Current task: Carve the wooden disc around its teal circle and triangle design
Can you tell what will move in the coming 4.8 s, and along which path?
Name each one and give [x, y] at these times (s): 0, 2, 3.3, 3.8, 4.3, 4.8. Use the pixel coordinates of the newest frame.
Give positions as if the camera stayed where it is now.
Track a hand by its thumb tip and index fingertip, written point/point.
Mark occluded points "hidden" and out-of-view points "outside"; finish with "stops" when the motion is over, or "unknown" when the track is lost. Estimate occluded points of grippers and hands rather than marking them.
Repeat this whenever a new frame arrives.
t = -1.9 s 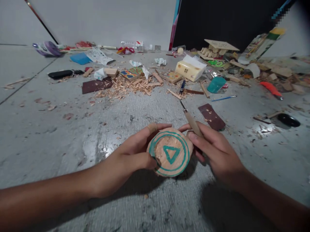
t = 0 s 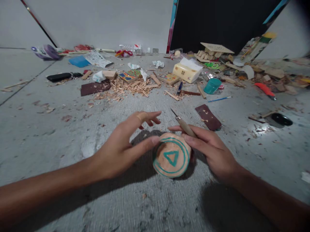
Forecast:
wooden disc with teal circle and triangle: [171, 155] [155, 159] stops
wood-handled carving tool: [185, 126] hidden [170, 157] [172, 159] [173, 158] [183, 146]
left hand: [157, 134]/[160, 116] [153, 178]/[155, 153] [155, 176]/[154, 149] [157, 174]/[153, 150] [154, 175]/[154, 146] [146, 172]/[156, 144]

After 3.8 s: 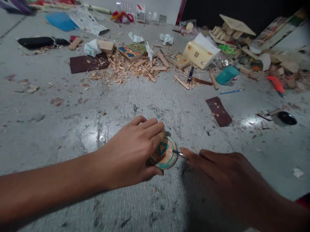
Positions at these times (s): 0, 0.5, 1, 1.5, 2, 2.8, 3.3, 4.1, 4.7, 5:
wood-handled carving tool: [182, 155] [182, 153] [197, 143] [191, 138] [191, 140] [186, 149] [181, 149] [180, 146] [178, 146] [177, 146]
left hand: [167, 170]/[162, 144] [164, 170]/[164, 141] [155, 166]/[166, 139] [160, 175]/[172, 134] [169, 168]/[163, 138] [153, 168]/[167, 143] [162, 171]/[163, 150] [158, 169]/[160, 149] [161, 169]/[163, 148] [163, 168]/[160, 151]
right hand: [210, 167]/[182, 153] [191, 155]/[180, 149] [198, 144]/[189, 140] [195, 139]/[185, 135] [194, 143]/[184, 138] [190, 149]/[181, 148] [198, 154]/[181, 146] [186, 150]/[177, 143] [191, 145]/[181, 143] [189, 151]/[177, 141]

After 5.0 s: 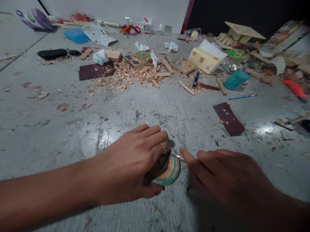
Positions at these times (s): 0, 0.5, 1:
left hand: [164, 183]/[162, 163] [161, 183]/[162, 157] [155, 188]/[166, 153]
right hand: [195, 164]/[181, 152] [186, 163]/[177, 151] [191, 160]/[182, 154]

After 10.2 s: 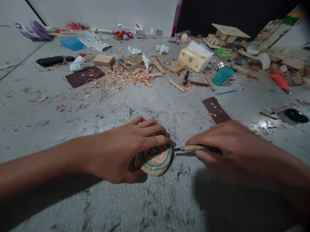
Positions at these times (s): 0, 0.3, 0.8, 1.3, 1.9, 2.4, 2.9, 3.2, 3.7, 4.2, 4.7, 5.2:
wooden disc with teal circle and triangle: [156, 158] [152, 158] [164, 164] [165, 165] [166, 163] [165, 163] [166, 163] [165, 162] [164, 162] [161, 164] [164, 165] [165, 164]
wood-handled carving tool: [193, 148] [189, 149] [183, 150] [179, 152] [176, 153] [176, 154] [174, 151] [174, 150] [168, 149] [181, 152] [179, 154] [178, 157]
left hand: [146, 174]/[174, 147] [147, 183]/[167, 139] [162, 198]/[156, 151] [165, 188]/[157, 155] [167, 185]/[157, 154] [165, 186]/[155, 154] [166, 184]/[158, 155] [166, 183]/[156, 155] [162, 182]/[157, 155] [146, 189]/[158, 148] [154, 185]/[157, 153] [157, 186]/[157, 155]
right hand: [199, 150]/[187, 151] [193, 151]/[186, 151] [191, 150]/[181, 152] [189, 155]/[179, 153] [189, 160]/[178, 151] [189, 161]/[180, 153] [187, 157]/[178, 150] [184, 149]/[177, 148] [177, 150]/[172, 148] [192, 152]/[183, 149] [193, 158]/[182, 150] [197, 163]/[183, 158]

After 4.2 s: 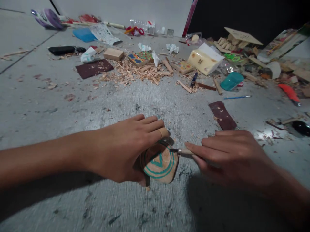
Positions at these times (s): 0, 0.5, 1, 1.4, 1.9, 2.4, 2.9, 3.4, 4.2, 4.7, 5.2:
wood-handled carving tool: [186, 152] [183, 154] [183, 157] [182, 155] [183, 153] [181, 152] [186, 153] [182, 153] [177, 149] [176, 150] [173, 148]
left hand: [148, 186]/[162, 146] [156, 182]/[161, 151] [159, 184]/[161, 153] [158, 183]/[163, 154] [157, 183]/[160, 153] [160, 184]/[163, 152] [155, 183]/[160, 153] [156, 181]/[162, 153] [155, 180]/[162, 154] [156, 182]/[159, 155] [150, 179]/[161, 152]
right hand: [197, 153]/[187, 149] [197, 159]/[186, 151] [202, 165]/[187, 159] [197, 159]/[187, 154] [195, 158]/[186, 153] [192, 155]/[184, 152] [197, 156]/[188, 151] [196, 158]/[185, 151] [188, 150]/[182, 150] [189, 152]/[179, 149] [185, 151]/[177, 148]

